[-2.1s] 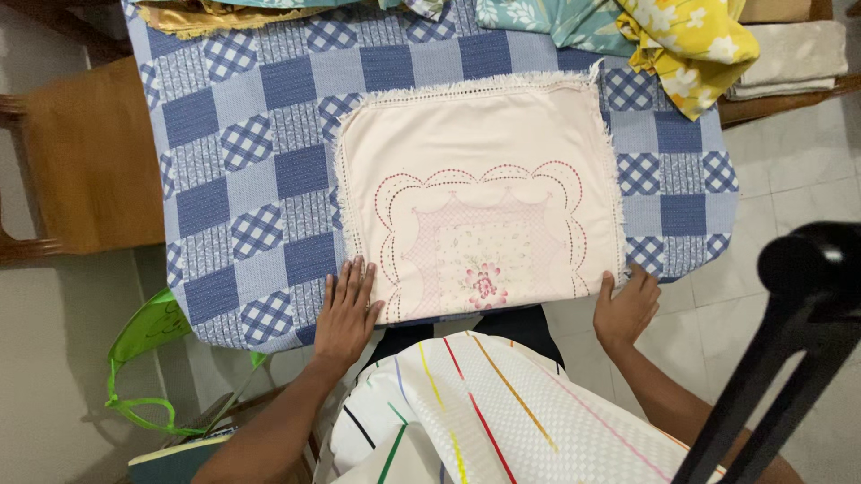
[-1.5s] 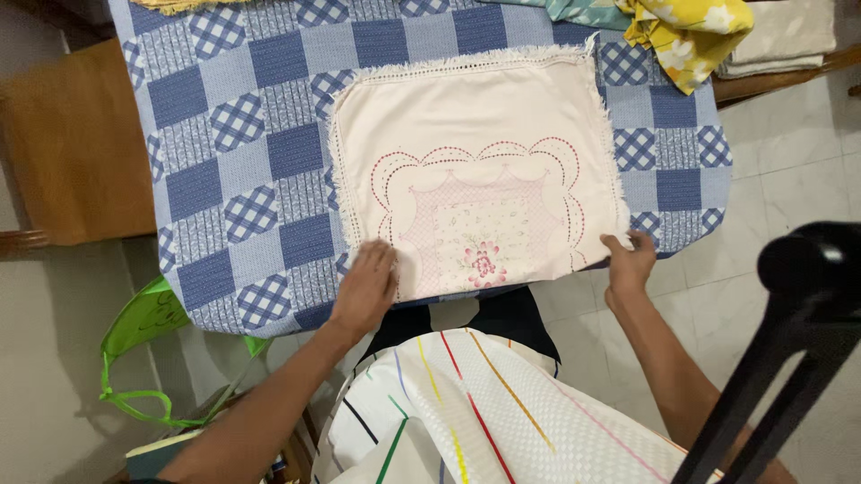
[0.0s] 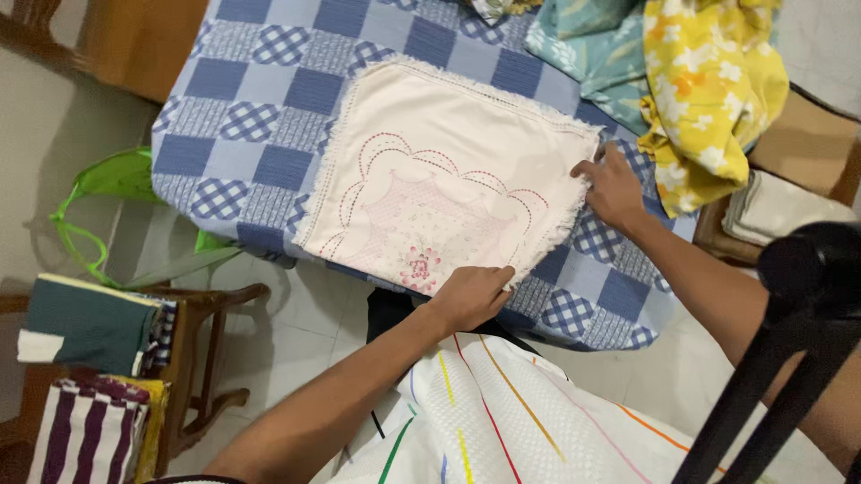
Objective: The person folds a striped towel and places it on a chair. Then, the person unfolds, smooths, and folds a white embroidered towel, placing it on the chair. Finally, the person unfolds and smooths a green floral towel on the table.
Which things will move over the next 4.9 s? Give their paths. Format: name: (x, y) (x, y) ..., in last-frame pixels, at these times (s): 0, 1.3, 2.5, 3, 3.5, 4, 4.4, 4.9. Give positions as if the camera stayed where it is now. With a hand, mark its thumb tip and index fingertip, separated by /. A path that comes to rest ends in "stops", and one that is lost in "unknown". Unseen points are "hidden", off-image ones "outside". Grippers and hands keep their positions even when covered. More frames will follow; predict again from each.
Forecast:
white embroidered towel: (444, 186) (379, 177) (357, 176) (349, 154) (350, 152) (352, 151) (350, 138) (350, 147)
left hand: (510, 293)/(501, 286) (292, 259)/(300, 268) (330, 252)/(294, 210) (322, 238)/(288, 205) (325, 235)/(285, 203) (325, 223)/(288, 191) (361, 179)/(327, 137) (321, 225)/(302, 187)
right hand: (594, 192)/(575, 176) (374, 73)/(376, 52) (311, 135)/(318, 87) (318, 199)/(309, 160) (333, 130)/(328, 88) (346, 126)/(346, 85) (352, 167)/(345, 131) (366, 122)/(368, 81)

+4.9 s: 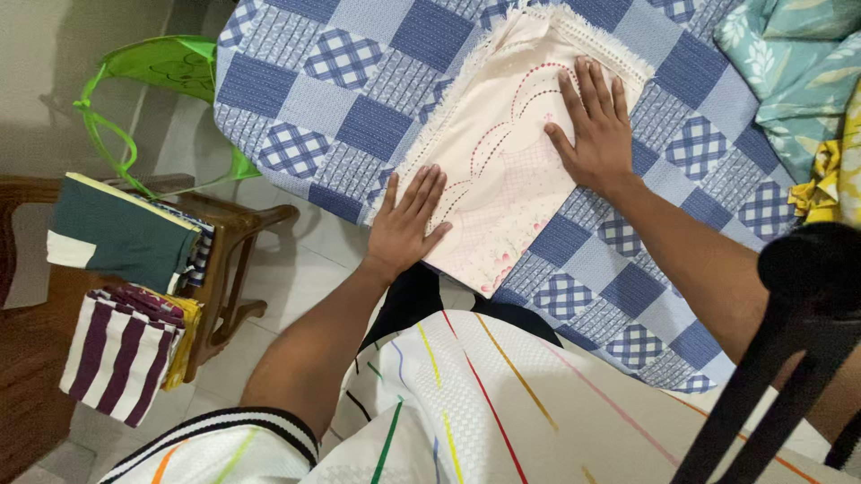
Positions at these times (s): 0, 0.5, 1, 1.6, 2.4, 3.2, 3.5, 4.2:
white embroidered towel: (514, 148) (525, 152) (533, 160) (539, 152) (528, 162) (525, 173) (527, 182) (566, 218)
left hand: (450, 225)/(442, 176) (444, 229)/(441, 182) (440, 232)/(441, 188) (429, 243)/(432, 200) (510, 298)/(535, 281) (518, 312)/(524, 293) (520, 303)/(523, 284) (415, 277)/(414, 259)
right hand: (546, 125)/(562, 72) (502, 174)/(526, 129) (461, 257)/(470, 208) (458, 286)/(445, 246) (577, 184)/(589, 171) (635, 152)/(622, 131) (638, 158)/(632, 136) (701, 172)/(711, 158)

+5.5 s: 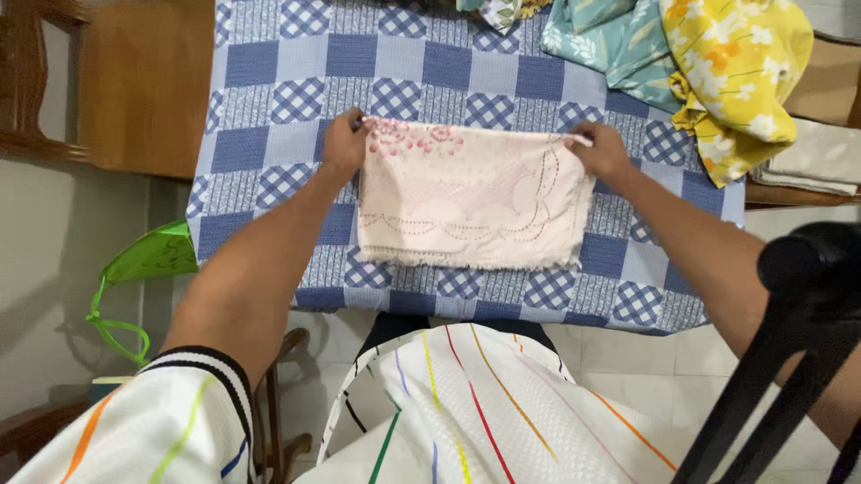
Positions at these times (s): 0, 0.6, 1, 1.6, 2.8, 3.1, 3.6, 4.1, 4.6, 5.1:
white embroidered towel: (474, 192) (469, 165) (486, 151) (489, 148) (487, 147) (482, 151) (487, 155) (537, 153) (551, 145) (558, 149)
left hand: (370, 124)/(365, 122) (374, 110)/(351, 92) (442, 182)/(434, 147) (447, 178)/(428, 142) (429, 114)/(408, 79) (407, 117)/(376, 87) (395, 169)/(372, 175) (484, 171)/(474, 157) (594, 182)/(592, 161) (606, 195)/(598, 187)
right hand: (567, 143)/(570, 138) (545, 117)/(566, 99) (441, 180)/(442, 150) (497, 182)/(520, 147) (518, 118)/(538, 90) (535, 115)/(561, 92) (516, 177)/(541, 150) (501, 156)/(488, 160) (577, 131)/(578, 115) (596, 141)/(607, 126)

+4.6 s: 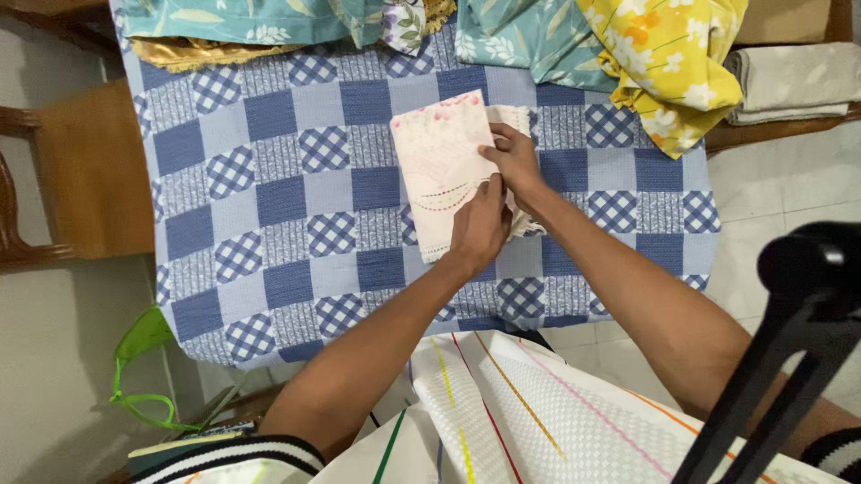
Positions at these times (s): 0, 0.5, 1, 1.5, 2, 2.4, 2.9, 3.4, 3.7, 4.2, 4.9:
white embroidered towel: (455, 172) (469, 168) (464, 158) (464, 159) (463, 158) (464, 158) (460, 152) (464, 156) (466, 161) (464, 196) (317, 308)
left hand: (504, 207)/(498, 184) (525, 212)/(518, 203) (461, 188)/(436, 153) (459, 191)/(439, 155) (451, 138)/(425, 103) (454, 145)/(428, 109) (464, 184)/(443, 150) (447, 176)/(410, 147) (434, 165)/(405, 166) (421, 189)/(421, 188) (272, 329)/(267, 307)
right hand: (480, 149)/(482, 128) (510, 149)/(520, 128) (457, 164)/(468, 129) (459, 166)/(477, 129) (466, 135)/(479, 96) (467, 137)/(481, 99) (466, 168)/(484, 129) (472, 166)/(491, 131) (500, 161)/(529, 152) (492, 187)/(507, 170) (338, 289)/(357, 245)

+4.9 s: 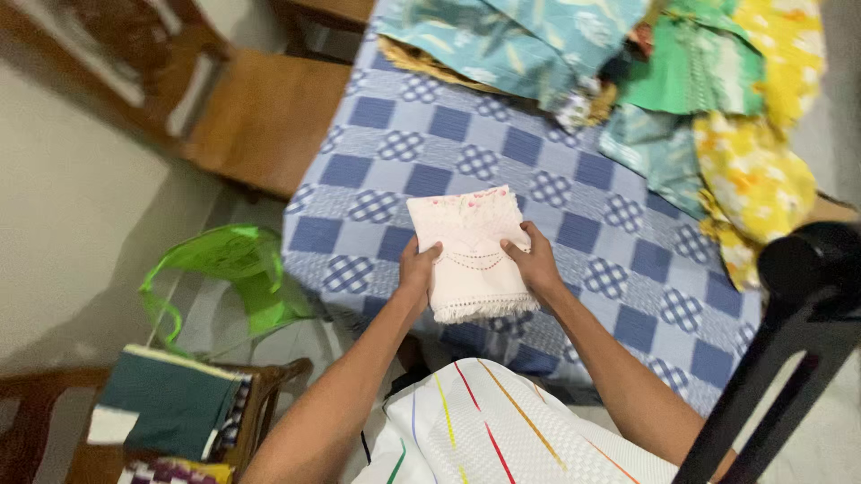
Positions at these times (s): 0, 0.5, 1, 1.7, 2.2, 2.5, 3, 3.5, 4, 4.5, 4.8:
white embroidered towel: (472, 253) (356, 321) (249, 436) outside outside outside outside outside outside stops
left hand: (440, 247)/(434, 235) (319, 337)/(314, 321) (209, 478)/(222, 456) outside outside outside outside outside outside outside (139, 457)/(158, 440)
right hand: (504, 244)/(521, 228) (375, 290)/(389, 258) (242, 407)/(246, 373) outside/(130, 459) (119, 470)/(112, 450) (111, 461)/(101, 446) (88, 483)/(63, 478) (146, 481)/outside outside (135, 465)/(153, 452) (207, 450)/(221, 434)

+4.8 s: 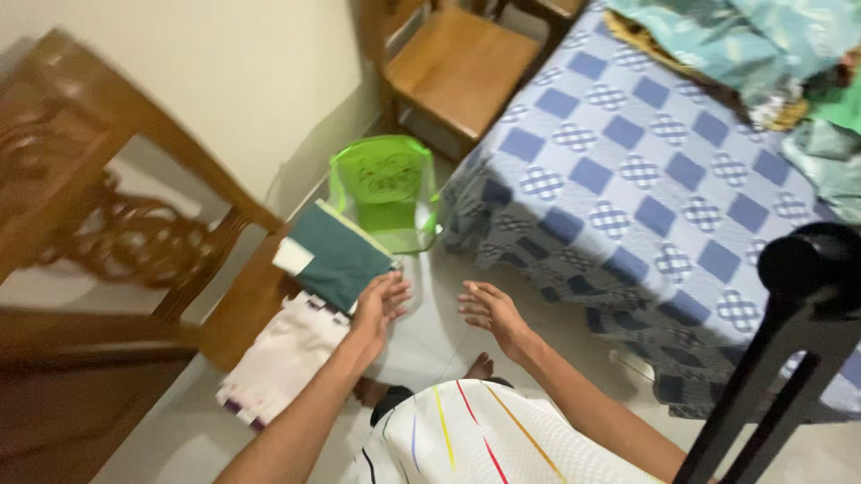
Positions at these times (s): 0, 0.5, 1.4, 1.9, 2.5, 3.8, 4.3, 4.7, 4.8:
green floral towel: (837, 101) (837, 101) (837, 101) (837, 101) (837, 101) outside outside outside outside
left hand: (389, 278)/(399, 274) (548, 279)/(551, 282) (661, 218)/(651, 224) (724, 192)/(714, 199) (808, 165)/(801, 173) (787, 187)/(778, 191) (796, 171)/(778, 173) stops
right hand: (472, 286)/(465, 287) (631, 320)/(614, 315) (726, 287)/(715, 290) (826, 200)/(836, 203) outside (809, 200)/(792, 194) outside outside outside

